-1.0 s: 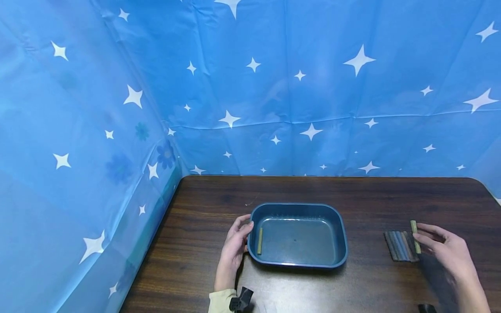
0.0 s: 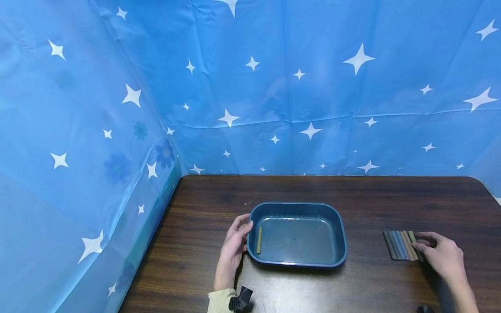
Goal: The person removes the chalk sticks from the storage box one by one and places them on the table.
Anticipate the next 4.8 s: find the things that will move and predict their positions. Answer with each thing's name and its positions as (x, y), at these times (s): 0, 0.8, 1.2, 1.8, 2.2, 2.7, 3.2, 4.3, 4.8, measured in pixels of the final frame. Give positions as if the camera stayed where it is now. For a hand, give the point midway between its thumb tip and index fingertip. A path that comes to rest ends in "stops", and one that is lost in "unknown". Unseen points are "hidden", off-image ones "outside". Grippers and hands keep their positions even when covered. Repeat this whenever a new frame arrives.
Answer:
right hand: (400, 232) (399, 221) (374, 214) (338, 211) (318, 216) (295, 223) (279, 222) (255, 223) (249, 224)

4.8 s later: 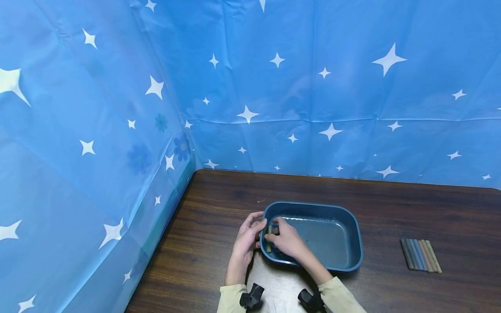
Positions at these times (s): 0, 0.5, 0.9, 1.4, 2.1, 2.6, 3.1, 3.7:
yellow-green chalk stick: (269, 238) (267, 238) (272, 234) (289, 227) (352, 221) (386, 228) (412, 239) (440, 255)
right hand: (262, 222) (260, 225) (263, 221) (281, 214) (338, 207) (373, 213) (397, 227) (423, 242)

